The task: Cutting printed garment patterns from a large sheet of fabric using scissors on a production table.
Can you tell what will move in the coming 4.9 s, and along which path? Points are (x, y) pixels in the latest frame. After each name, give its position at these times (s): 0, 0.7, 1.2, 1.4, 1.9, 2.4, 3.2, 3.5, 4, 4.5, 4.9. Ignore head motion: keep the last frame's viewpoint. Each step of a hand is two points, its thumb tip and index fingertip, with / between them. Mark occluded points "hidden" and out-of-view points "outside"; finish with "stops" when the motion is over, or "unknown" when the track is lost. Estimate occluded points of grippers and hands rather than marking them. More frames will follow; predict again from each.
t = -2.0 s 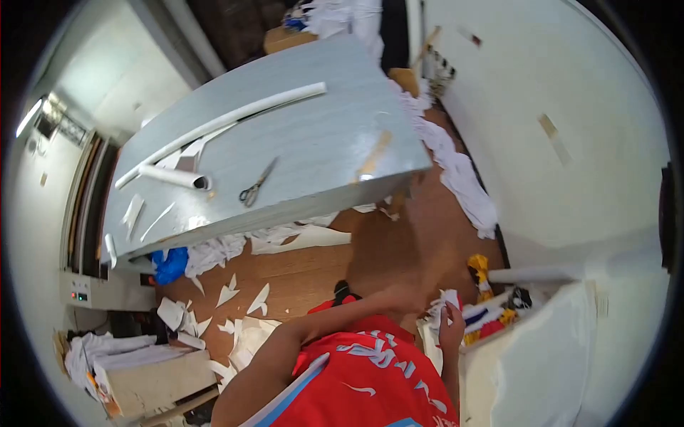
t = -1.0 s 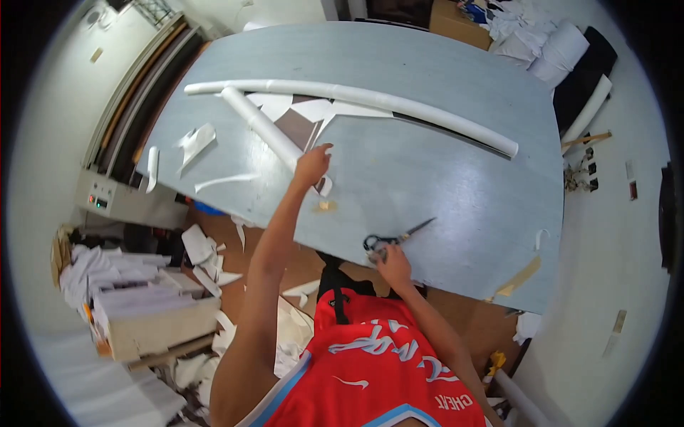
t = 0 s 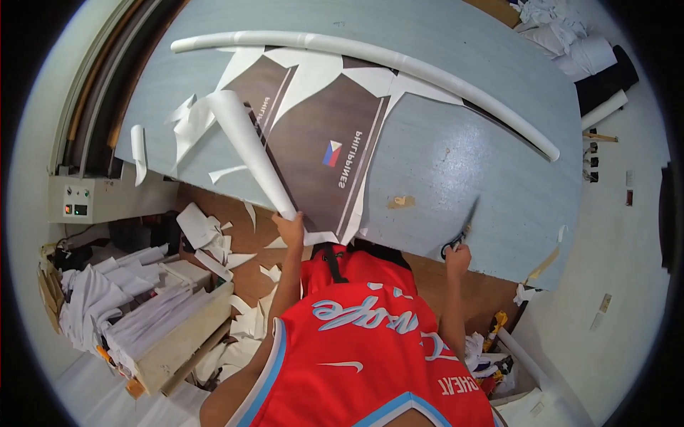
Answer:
large black-handled scissors: (462, 234) (360, 278) (341, 281) (339, 279) (338, 274) (340, 264) (342, 257) (344, 251) (348, 236) (357, 218) (360, 209)
partly rolled white sheet with printed sleeve patterns: (310, 128) (316, 122) (325, 120) stops
left hand: (300, 212)/(278, 211) (341, 232)/(338, 233) (341, 234)/(342, 235) (342, 233)/(343, 233) (342, 238)/(343, 238) (342, 237)/(341, 239) (340, 239)/(339, 243) stops
right hand: (449, 246)/(457, 250) (351, 302)/(356, 303) (328, 297)/(333, 302) (327, 293)/(331, 298) (330, 284)/(329, 289) (330, 274)/(333, 278) (329, 265)/(333, 271) (332, 257)/(335, 264) (338, 240)/(338, 246) (345, 221)/(345, 227) (348, 213)/(349, 222)

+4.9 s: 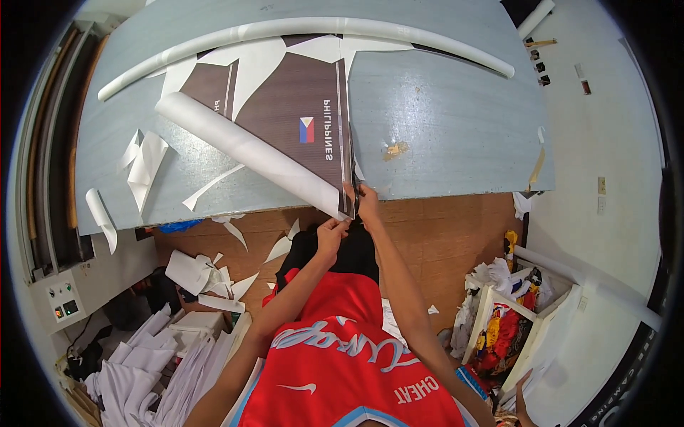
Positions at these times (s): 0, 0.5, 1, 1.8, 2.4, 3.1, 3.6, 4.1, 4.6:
large black-handled scissors: (355, 176) (352, 157) (350, 137) (347, 99) (360, 106) (373, 187) (394, 230) (382, 222) (364, 226)
partly rolled white sheet with printed sleeve patterns: (282, 105) (282, 104) (283, 104) (279, 106) (270, 109) (247, 124) (249, 129) (249, 132) (258, 131)
left hand: (348, 218)/(348, 224) (348, 220)/(348, 225) (349, 223)/(350, 227) (348, 228)/(348, 228) (332, 210)/(325, 211) (261, 236)/(261, 235) (310, 217)/(311, 219) (329, 217)/(331, 219) (329, 220)/(332, 224)
right hand: (345, 184)/(348, 194) (343, 164)/(349, 179) (340, 141)/(348, 158) (338, 102)/(345, 118) (352, 115)/(363, 127) (376, 214)/(388, 214) (405, 246)/(413, 245) (396, 235)/(405, 231) (374, 238)/(382, 236)

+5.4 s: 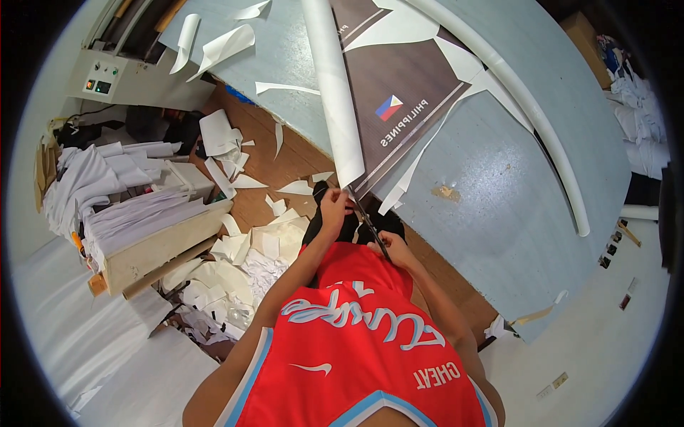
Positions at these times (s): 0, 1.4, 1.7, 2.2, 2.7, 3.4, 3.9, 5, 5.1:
large black-handled scissors: (369, 223) (377, 198) (374, 196) (368, 195) (360, 193) (341, 194) (342, 204) (274, 140) (266, 137)
partly rolled white sheet with printed sleeve patterns: (376, 83) (356, 83) (356, 83) (357, 82) (354, 83) (354, 81) (349, 80) (345, 70) (341, 71)
left hand: (348, 192)/(345, 192) (294, 173)/(301, 176) (295, 174)/(300, 176) (294, 177)/(299, 177) (294, 178)/(299, 178) (288, 176)/(285, 174) (289, 162)/(287, 166) (263, 198)/(265, 199) (256, 199)/(258, 199)
right hand: (369, 244)/(377, 246) (383, 216)/(396, 212) (377, 213)/(388, 208) (368, 208)/(384, 207) (361, 208)/(376, 205) (342, 212)/(357, 211) (336, 216)/(349, 217) (262, 150)/(281, 156) (261, 150)/(280, 155)

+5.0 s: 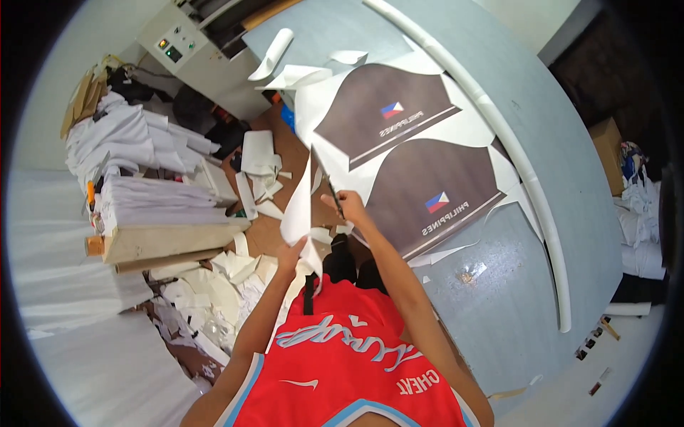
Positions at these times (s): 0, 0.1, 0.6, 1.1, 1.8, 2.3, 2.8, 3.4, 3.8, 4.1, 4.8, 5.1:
large black-handled scissors: (332, 192) (325, 187) (311, 155) (298, 145) (339, 278) (336, 256) (335, 264) (409, 328) (470, 298) (415, 326) (383, 288) (376, 294)
partly rolled white sheet with printed sleeve patterns: (411, 152) (408, 151) (406, 144) (408, 141) (411, 153) (413, 157) (421, 154) (445, 153) (440, 158) (438, 141) (451, 152) (458, 160)
pointed white offcut: (298, 213) (289, 215) (288, 215) (245, 204) hidden hidden hidden hidden hidden hidden hidden hidden
left hand: (304, 239)/(303, 240) (296, 238)/(295, 238) (297, 238)/(296, 238) (244, 258)/(229, 257) (358, 216)/(357, 218) (352, 221)/(348, 225) (348, 222)/(344, 226) (464, 153)/(482, 154) (482, 123)/(497, 120) (492, 113)/(508, 111) (379, 208)/(394, 192) (384, 219)/(393, 196)
right hand: (320, 198)/(333, 208) (318, 197)/(333, 207) (305, 164)/(318, 177) (292, 158)/(306, 164) (319, 297)/(325, 305) (322, 262)/(323, 271) (315, 272)/(327, 283) (383, 319)/(398, 333) (448, 296)/(465, 313) (399, 320)/(419, 339) (358, 307)/(381, 310) (355, 302)/(366, 312)

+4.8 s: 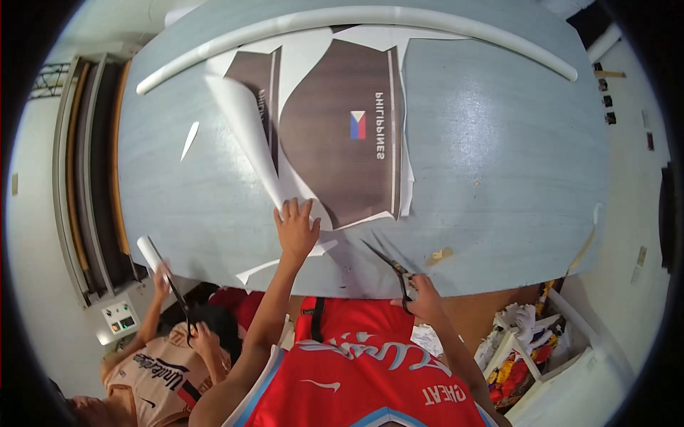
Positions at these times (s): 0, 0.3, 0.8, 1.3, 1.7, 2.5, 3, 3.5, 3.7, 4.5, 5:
large black-handled scissors: (394, 267) (396, 275) (445, 253) (485, 236) (463, 237) (353, 255) (352, 252) (348, 236) (347, 231) (323, 211) (313, 196)
partly rolled white sheet with printed sleeve patterns: (310, 112) (322, 110) (310, 111) (303, 112) (303, 112) (305, 117) (304, 120) (300, 124) (299, 125) (294, 125) (294, 118)
left hand: (317, 221)/(310, 197) (331, 221)/(315, 200) (371, 217)/(356, 193) (378, 203)/(375, 201) (380, 203)/(377, 202) (326, 215)/(315, 219) (335, 219)/(336, 226) (336, 224)/(335, 232) (333, 224)/(333, 234) (325, 231)/(327, 240) (318, 235)/(318, 245)
right hand: (392, 302)/(413, 281) (387, 300)/(405, 295) (435, 281)/(451, 273) (474, 264)/(494, 251) (457, 265)/(471, 255) (348, 271)/(359, 274) (347, 271)/(360, 275) (344, 252)/(355, 256) (341, 245)/(354, 250) (315, 220)/(331, 229) (302, 210)/(322, 219)

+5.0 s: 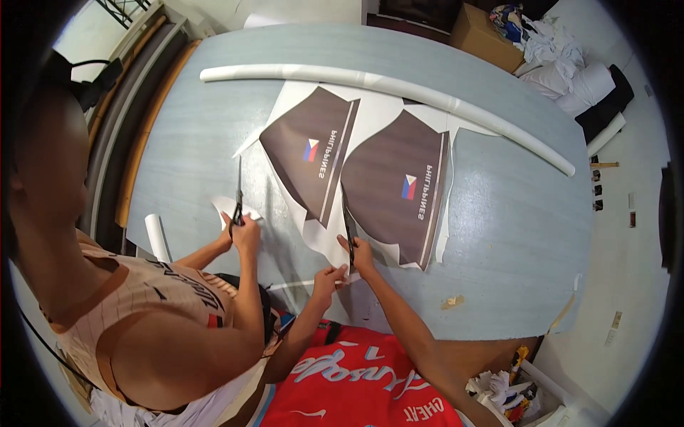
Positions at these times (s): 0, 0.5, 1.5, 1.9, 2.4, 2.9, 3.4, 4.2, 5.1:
large black-handled scissors: (349, 230) (341, 212) (335, 198) (333, 193) (352, 250) (407, 296) (460, 267) (489, 221) (470, 172)
left hand: (344, 265)/(341, 274) (333, 266)/(329, 274) (325, 271)/(324, 276) (317, 270)/(317, 274) (334, 276)/(335, 279) (391, 263)/(390, 247) (415, 251)/(423, 227) (410, 260)/(403, 242) (438, 174)/(435, 164)
right hand: (337, 238)/(350, 252) (330, 221)/(339, 238) (323, 202)/(327, 220) (317, 199)/(323, 218) (342, 275)/(351, 284) (394, 321)/(405, 324) (450, 287)/(451, 292) (488, 243)/(493, 247) (479, 186)/(485, 188)

